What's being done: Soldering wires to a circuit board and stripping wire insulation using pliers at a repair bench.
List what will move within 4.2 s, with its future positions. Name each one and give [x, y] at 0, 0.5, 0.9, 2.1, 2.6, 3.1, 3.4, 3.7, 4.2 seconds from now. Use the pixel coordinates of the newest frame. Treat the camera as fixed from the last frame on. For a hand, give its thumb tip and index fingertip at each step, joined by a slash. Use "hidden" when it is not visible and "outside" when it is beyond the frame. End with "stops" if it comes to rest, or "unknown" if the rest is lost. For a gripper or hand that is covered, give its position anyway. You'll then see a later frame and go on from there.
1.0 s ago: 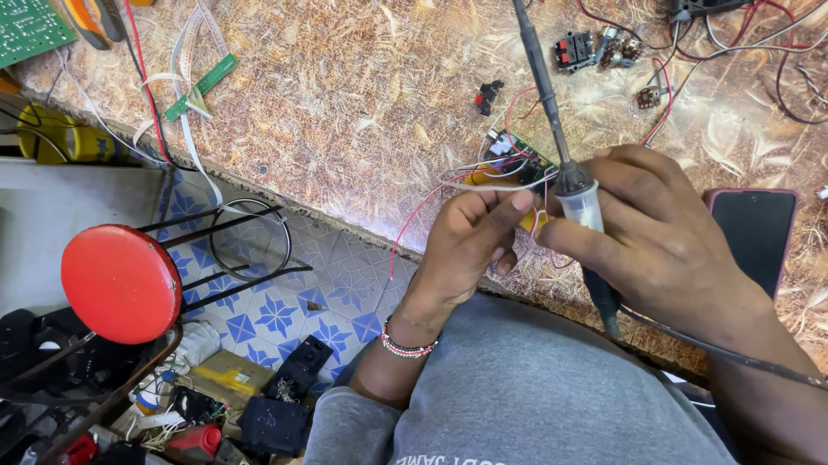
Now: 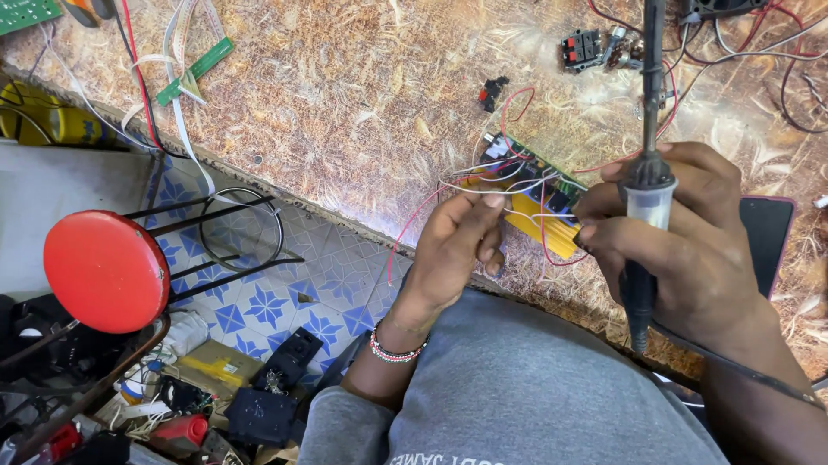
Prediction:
soldering iron: [648, 196] [583, 232] [791, 173] [678, 323] [719, 282] [767, 233] [735, 213] [708, 207] outside
circuit board with yellow heatsink and wires: [543, 196] [528, 183] [553, 200] [542, 203] [549, 203] [557, 207] [556, 202] [560, 206] [586, 199]
left hand: [498, 199]/[512, 205] [524, 250]/[520, 261] [485, 206]/[482, 220] [509, 278]/[541, 273] [471, 253]/[492, 233] [548, 209]/[511, 175] [553, 214]/[505, 184] [517, 206]/[515, 189] [344, 174]/[358, 105]
right hand: [592, 232]/[586, 236] [563, 265]/[536, 262] [652, 212]/[716, 230] [595, 326]/[600, 345] unknown

